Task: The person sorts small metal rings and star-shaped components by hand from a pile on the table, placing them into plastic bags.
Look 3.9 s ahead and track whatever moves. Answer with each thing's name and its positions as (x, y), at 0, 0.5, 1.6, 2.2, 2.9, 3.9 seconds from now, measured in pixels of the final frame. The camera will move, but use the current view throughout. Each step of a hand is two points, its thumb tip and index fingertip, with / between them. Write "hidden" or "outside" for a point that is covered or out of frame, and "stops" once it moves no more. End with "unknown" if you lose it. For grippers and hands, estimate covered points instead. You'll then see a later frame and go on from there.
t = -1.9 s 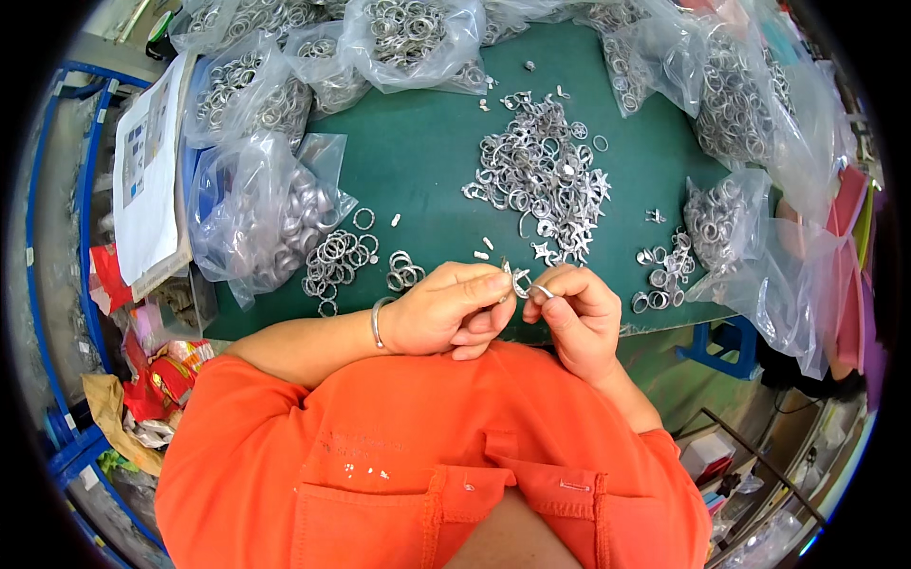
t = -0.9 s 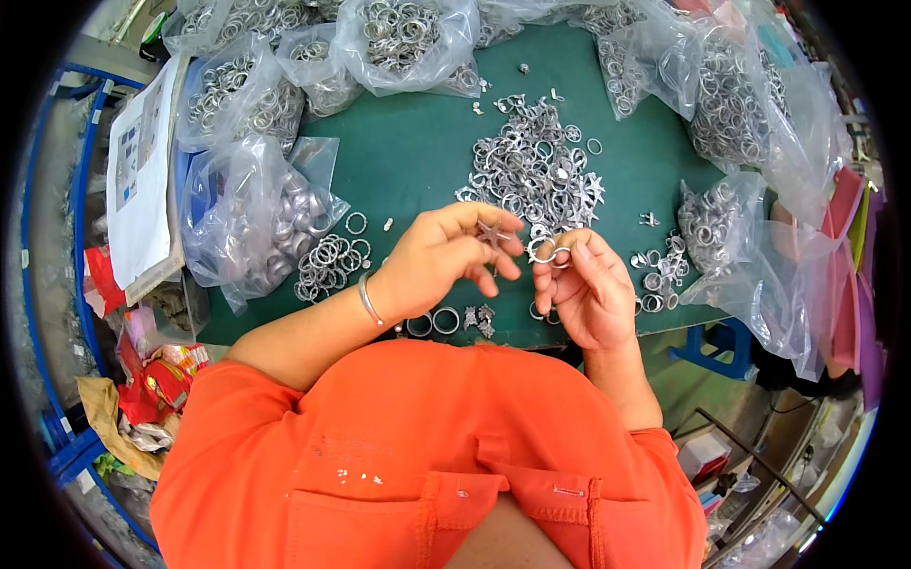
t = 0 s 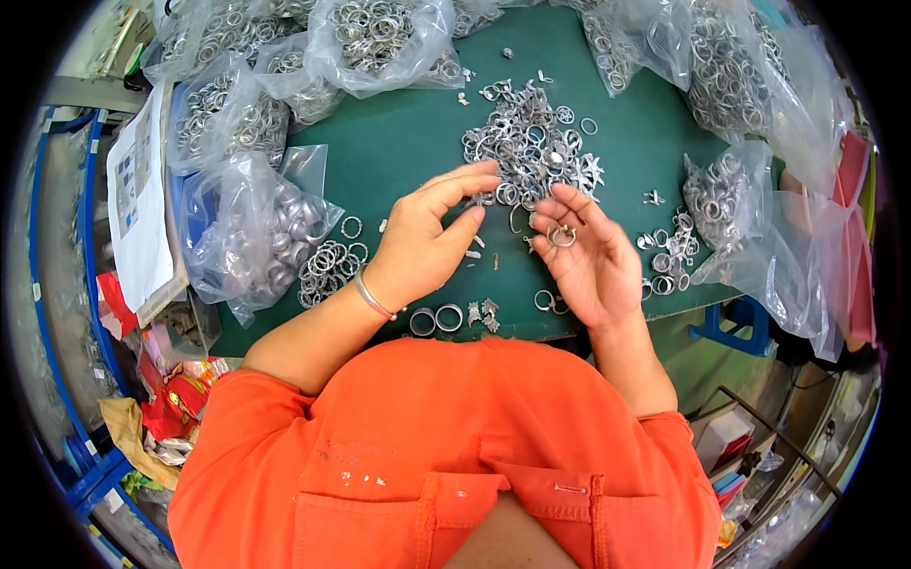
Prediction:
silver ring: (561, 235) (535, 229) (526, 275) (528, 288) (522, 280) (523, 290)
left hand: (480, 210)/(496, 185) (516, 237)/(520, 227) (511, 261)/(525, 260) (513, 291)/(528, 281) (510, 277)/(519, 269) (519, 293)/(510, 288)
right hand: (595, 208)/(559, 187) (554, 234)/(536, 192) (534, 292)/(535, 278) (532, 291)/(527, 292) stops

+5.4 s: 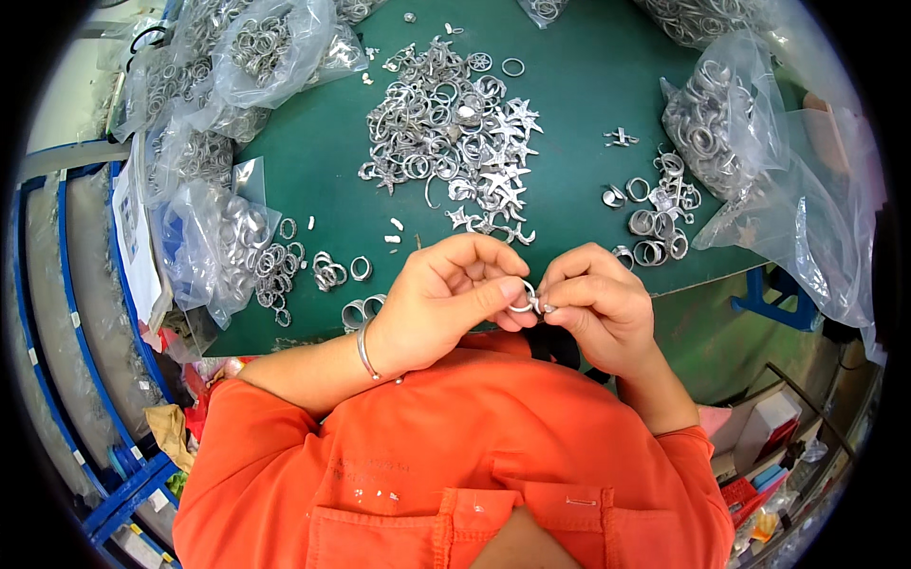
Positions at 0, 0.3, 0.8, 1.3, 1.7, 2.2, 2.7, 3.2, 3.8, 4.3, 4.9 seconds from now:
silver ring: (521, 297) (506, 287) (419, 288) (413, 293) (407, 305) (425, 305) (506, 287) stops
silver ring with ornament: (542, 304) (524, 286) (486, 297) (450, 308) (423, 315) (440, 303) (441, 292) (442, 279) (467, 166) (438, 136) (479, 93)
left hand: (512, 282)/(521, 280) (500, 287)/(503, 268) (405, 296)/(412, 278) (404, 297)/(406, 284) (411, 303)/(423, 291) (417, 300)/(429, 299) (403, 274)/(406, 253) (406, 284)/(402, 241) (386, 259)/(383, 241) (369, 198)/(365, 184) (430, 140)/(437, 118)
right hand: (541, 313)/(546, 301) (532, 275)/(527, 264) (435, 297)/(422, 285) (414, 309)/(417, 275) (418, 335)/(417, 317) (434, 311)/(451, 306) (525, 282)/(520, 268) (443, 275)/(439, 260) (472, 160)/(467, 152) (448, 134)/(443, 90) (475, 93)/(467, 77)

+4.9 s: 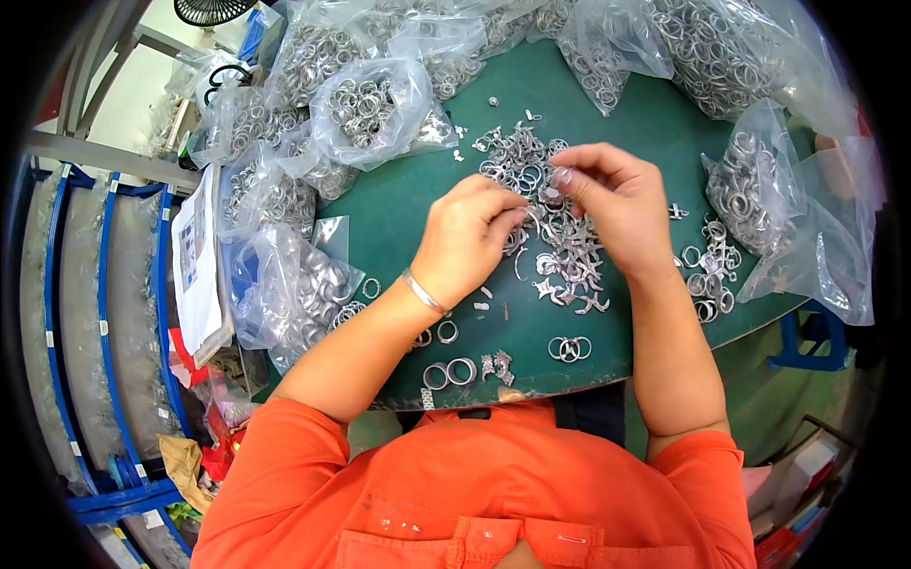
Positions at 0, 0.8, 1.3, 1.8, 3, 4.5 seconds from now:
silver ring with ornament: (562, 176) (582, 155) (579, 159) (557, 178) (630, 16) hidden
left hand: (515, 217)/(523, 198) (510, 190)/(509, 172) (521, 180)/(522, 171) (537, 166)/(534, 154) (447, 270)/(436, 239) (452, 271)/(444, 250)
right hand: (559, 176)/(553, 162) (581, 149)/(572, 137) (577, 154)/(571, 142) (556, 177)/(551, 161) (621, 35)/(616, 22) (550, 179)/(551, 170)

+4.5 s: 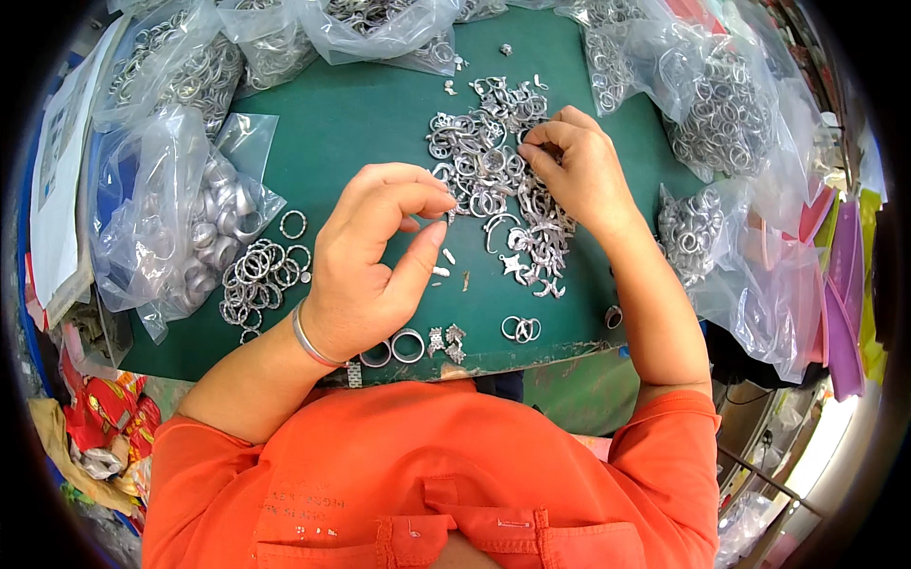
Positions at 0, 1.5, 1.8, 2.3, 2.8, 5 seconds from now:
thick silver signet ring: (395, 297) (395, 297) (395, 297) (395, 297) (420, 294) hidden
left hand: (430, 229)/(443, 204) (325, 282)/(333, 275) (348, 275)/(362, 269) (391, 378)/(410, 340) (391, 373)/(398, 353) unknown
right hand: (529, 150)/(532, 141) (581, 167)/(583, 157) (566, 158)/(572, 154) (383, 264)/(376, 249) (445, 304)/(451, 297) (590, 189)/(588, 165)

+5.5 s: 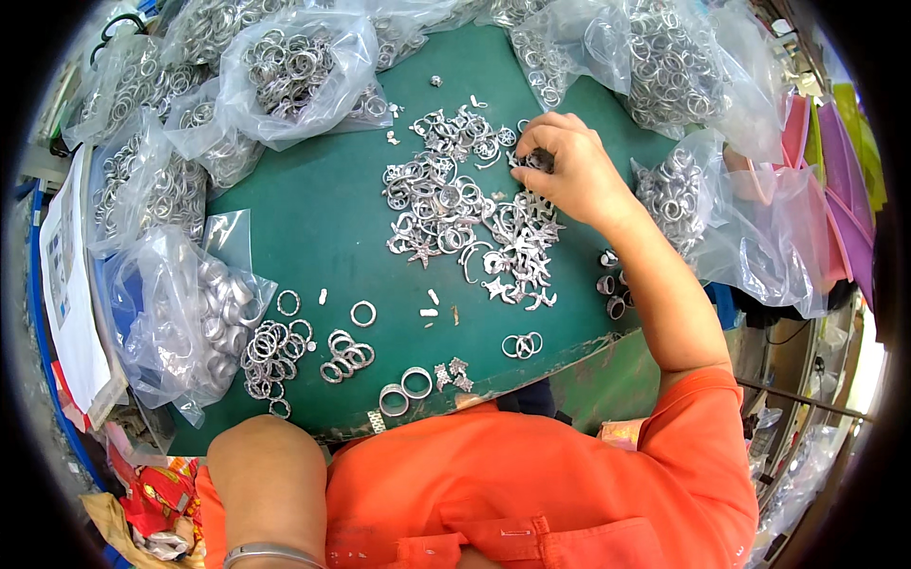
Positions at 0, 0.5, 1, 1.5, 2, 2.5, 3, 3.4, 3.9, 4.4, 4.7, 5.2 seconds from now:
silver ring: (532, 162) (540, 159) (539, 139) hidden hidden hidden hidden hidden hidden hidden hidden hidden
thin silver ring: hidden hidden hidden hidden (543, 141) (500, 143) hidden hidden hidden (425, 278) hidden hidden
silver ring: hidden hidden hidden hidden hidden hidden (530, 126) (513, 132) (548, 156) (429, 281) hidden hidden
wide silver ring: hidden hidden hidden hidden hidden hidden hidden hidden hidden (467, 187) (489, 184) (493, 190)
right hand: (525, 171)/(524, 155) (546, 148)/(533, 134) (549, 136)/(540, 121) outside (543, 142)/(539, 134) (521, 149)/(507, 139) (536, 130)/(534, 117) (513, 141)/(517, 125) (542, 153)/(534, 137) (475, 185)/(466, 171) (496, 183)/(496, 172) (487, 190)/(485, 175)

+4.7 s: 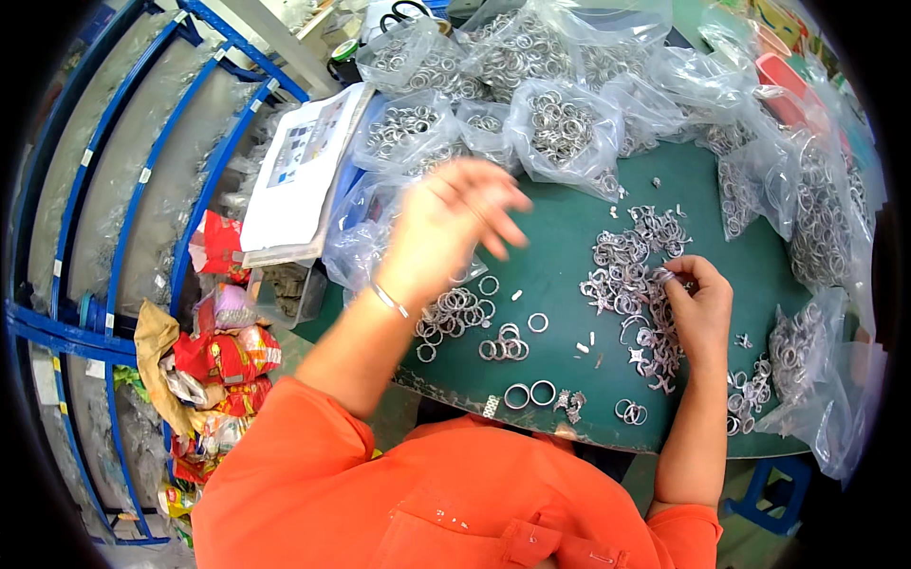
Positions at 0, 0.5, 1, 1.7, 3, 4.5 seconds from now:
wide silver ring: (663, 276) (664, 278) (682, 276) (645, 274) (647, 281) hidden
left hand: (502, 191)/(510, 186) (390, 120)/(395, 112) (403, 117)/(399, 85) (629, 255)/(635, 255) (605, 277)/(619, 266) (620, 254)/(624, 248)
right hand: (669, 277)/(672, 268) (661, 276)/(663, 265) (680, 275)/(680, 260) (647, 282)/(658, 258) (656, 280)/(653, 273) (651, 309)/(649, 298)

